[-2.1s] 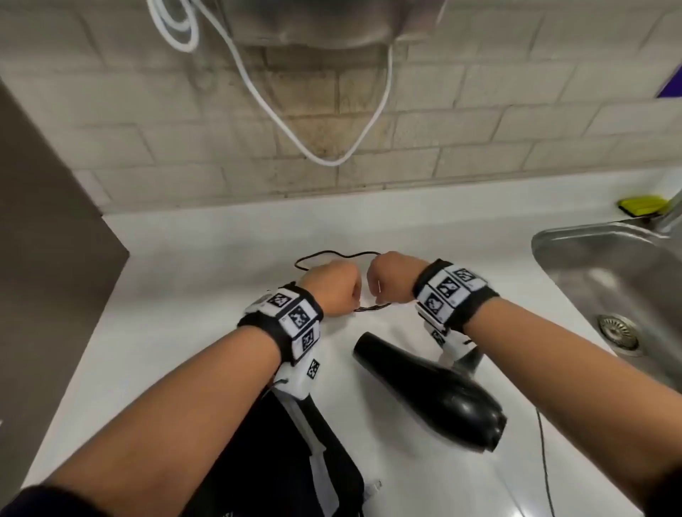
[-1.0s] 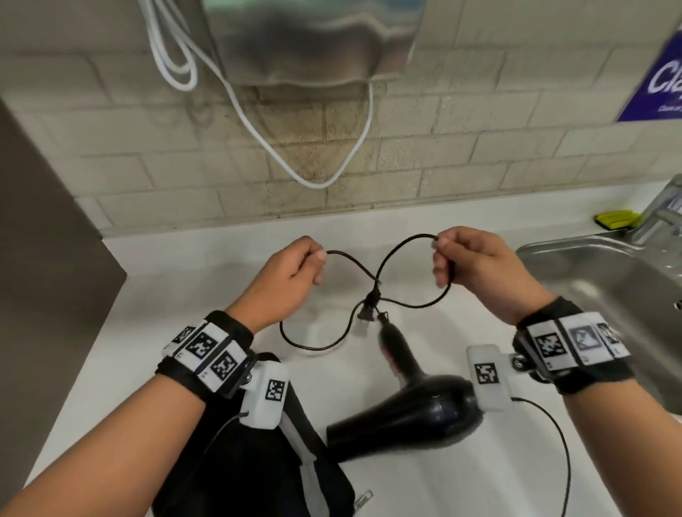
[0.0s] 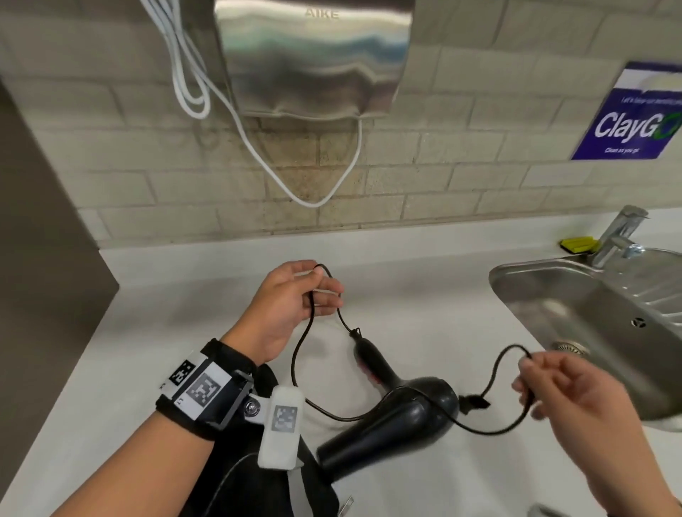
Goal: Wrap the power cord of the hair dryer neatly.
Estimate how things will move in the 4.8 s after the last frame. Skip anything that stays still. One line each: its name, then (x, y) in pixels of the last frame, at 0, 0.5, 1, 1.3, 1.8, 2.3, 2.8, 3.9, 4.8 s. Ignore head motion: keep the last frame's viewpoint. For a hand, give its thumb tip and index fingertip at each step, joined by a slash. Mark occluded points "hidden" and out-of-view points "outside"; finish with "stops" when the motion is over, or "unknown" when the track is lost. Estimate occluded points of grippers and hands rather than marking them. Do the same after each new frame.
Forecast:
black hair dryer: (400, 414) (400, 414) (400, 414) (415, 436) (411, 441) (364, 441) (372, 446) (373, 451) (354, 438)
black power cord: (357, 416) (326, 375) (392, 273) (409, 211) (427, 238) (394, 278) (362, 332) (368, 330) (336, 336)
left hand: (320, 271)/(324, 263) (347, 280)/(370, 258) (383, 270)/(388, 274) (362, 291)/(357, 314) (352, 252)/(353, 298) (353, 284)/(380, 302) (346, 303)/(374, 296) (371, 302)/(395, 326) (319, 291)/(350, 295)
right hand: (524, 364)/(521, 371) (497, 444)/(537, 398) (412, 281)/(398, 293) (479, 205)/(463, 227) (471, 274)/(478, 252) (437, 298)/(426, 300) (395, 349)/(383, 341) (383, 292)/(389, 301) (364, 414)/(351, 376)

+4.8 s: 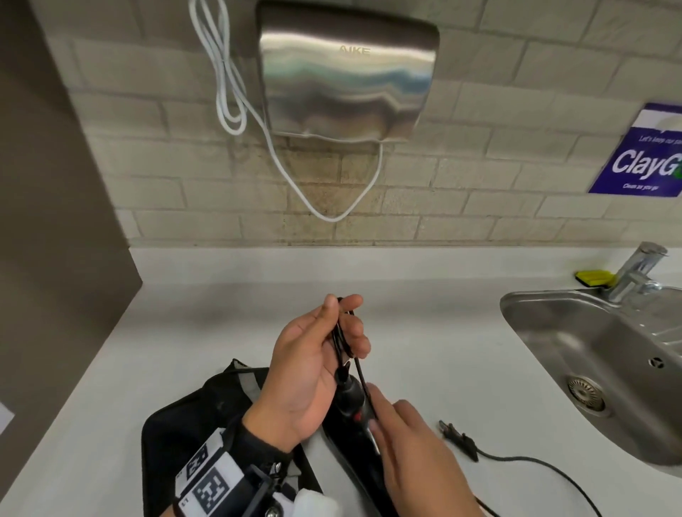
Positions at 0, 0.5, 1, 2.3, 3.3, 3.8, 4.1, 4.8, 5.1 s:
black hair dryer: (356, 442) (372, 457) (376, 464) (381, 475) (374, 475) (364, 460) (359, 448) (373, 433) (377, 435)
black power cord: (345, 343) (384, 366) (390, 347) (384, 355) (394, 379) (389, 358) (383, 369) (397, 355) (387, 357)
left hand: (333, 298)/(362, 304) (388, 322)/(411, 327) (396, 355)/(410, 370) (392, 350)/(411, 340) (388, 393)/(409, 400) (389, 358)/(399, 382) (365, 334)/(380, 378) (383, 350)/(389, 369) (364, 352)/(386, 375)
right hand: (367, 422)/(356, 385) (421, 397)/(402, 382) (407, 334)/(408, 335) (420, 407)/(407, 401) (419, 375)/(388, 376) (404, 362)/(391, 374) (396, 358)/(386, 367) (422, 336)/(400, 366) (412, 343)/(394, 369)

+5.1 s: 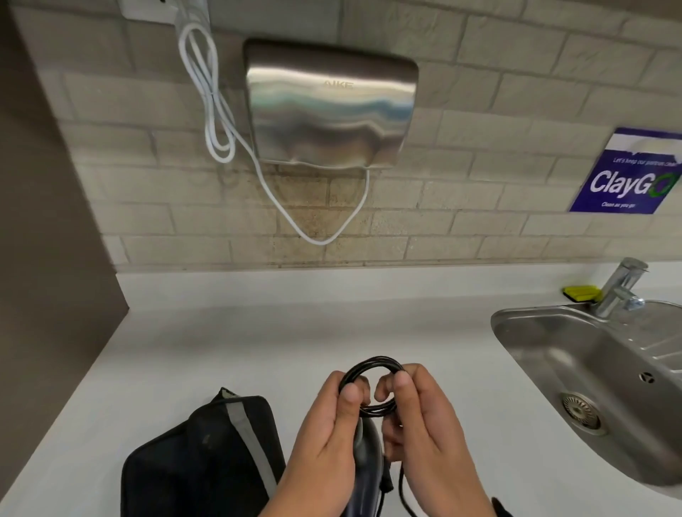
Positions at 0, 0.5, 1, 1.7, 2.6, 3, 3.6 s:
black hair dryer: (365, 469) (371, 499) (363, 487) (366, 489) (367, 489) (370, 503) (358, 493)
black power cord: (375, 386) (405, 415) (384, 394) (386, 391) (390, 387) (399, 392) (379, 382)
left hand: (351, 382)/(375, 404) (394, 418)/(399, 423) (371, 392)/(387, 401) (357, 368)/(377, 386) (368, 355)/(391, 377) (378, 361)/(392, 380) (357, 349)/(373, 372)
right hand: (399, 371)/(382, 398) (407, 353)/(401, 355) (389, 410)/(389, 406) (386, 419)/(397, 368) (413, 392)/(409, 432) (467, 498)/(433, 452) (384, 512)/(400, 436)

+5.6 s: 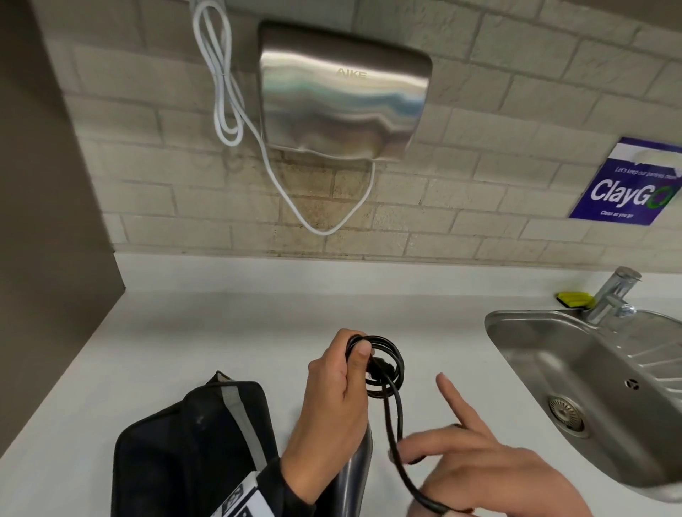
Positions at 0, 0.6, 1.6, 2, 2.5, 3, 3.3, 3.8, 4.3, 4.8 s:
black hair dryer: (354, 476) (353, 477) (357, 498) (359, 494) (355, 480) (350, 469) (354, 475) (354, 470) (362, 483) (361, 486)
black power cord: (379, 369) (374, 370) (403, 389) (402, 386) (400, 371) (384, 365) (394, 370) (391, 376) (408, 389) (402, 380)
left hand: (365, 341)/(379, 355) (356, 346)/(373, 357) (397, 362)/(402, 375) (401, 368)/(403, 375) (389, 348)/(404, 363) (375, 347)/(378, 362) (388, 353)/(388, 364) (394, 359)/(388, 365) (413, 369)/(404, 379) (399, 363)/(396, 376)
right hand: (450, 461)/(425, 497) (440, 478)/(483, 511) (434, 348)/(427, 349) (427, 351)/(435, 359) (441, 393)/(432, 399) (459, 460)/(494, 490) (420, 475)/(440, 492) (417, 347)/(406, 353) (400, 329)/(396, 332) (401, 379)/(392, 361)

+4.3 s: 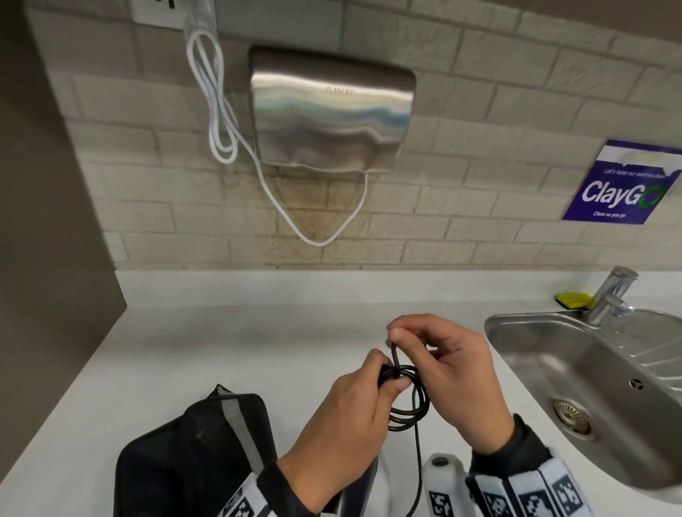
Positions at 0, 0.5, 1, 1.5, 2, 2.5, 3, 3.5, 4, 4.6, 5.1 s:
black hair dryer: (359, 490) (359, 493) (359, 485) (361, 495) (365, 486) (364, 491) (360, 492) (355, 485) (360, 494) (347, 454) (351, 471)
black power cord: (403, 394) (396, 386) (394, 377) (392, 385) (393, 390) (392, 385) (387, 380) (386, 379) (405, 388) (366, 361) (382, 372)
left hand: (407, 374)/(399, 385) (392, 369)/(391, 383) (391, 364)/(387, 368) (394, 371)/(393, 377) (395, 373)/(387, 371) (394, 369)/(398, 366) (394, 369)/(395, 365) (390, 364)/(389, 365) (408, 371)/(408, 381) (357, 342)/(368, 333) (378, 352)/(385, 345)
right hand: (393, 335)/(389, 338) (395, 385)/(386, 367) (395, 408)/(396, 361) (397, 387)/(398, 368) (400, 418)/(413, 362) (398, 394)/(401, 400) (392, 388)/(388, 376) (393, 398)/(405, 413) (448, 443)/(432, 433) (487, 448)/(486, 465) (492, 378)/(462, 345)

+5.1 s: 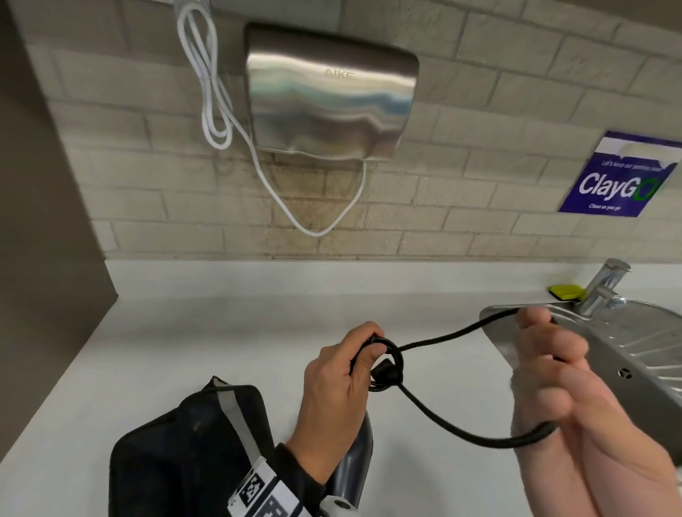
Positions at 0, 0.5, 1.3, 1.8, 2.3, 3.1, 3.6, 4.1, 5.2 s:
black hair dryer: (353, 464) (346, 457) (357, 469) (358, 473) (358, 473) (352, 468) (357, 472) (354, 451) (351, 446)
black power cord: (384, 365) (366, 356) (382, 361) (397, 377) (394, 376) (386, 363) (380, 360) (375, 343) (377, 347)
left hand: (379, 344)/(387, 337) (362, 338)/(365, 333) (375, 353)/(378, 349) (404, 367)/(399, 352) (395, 368)/(397, 368) (382, 344)/(398, 360) (375, 335)/(383, 362) (364, 327)/(368, 342) (372, 335)/(381, 323)
right hand: (496, 370)/(467, 338) (659, 354)/(537, 368) (393, 357)/(394, 349) (400, 337)/(392, 346) (408, 343)/(392, 351) (386, 380)/(406, 358) (395, 373)/(385, 387) (481, 458)/(476, 434) (538, 361)/(482, 352)

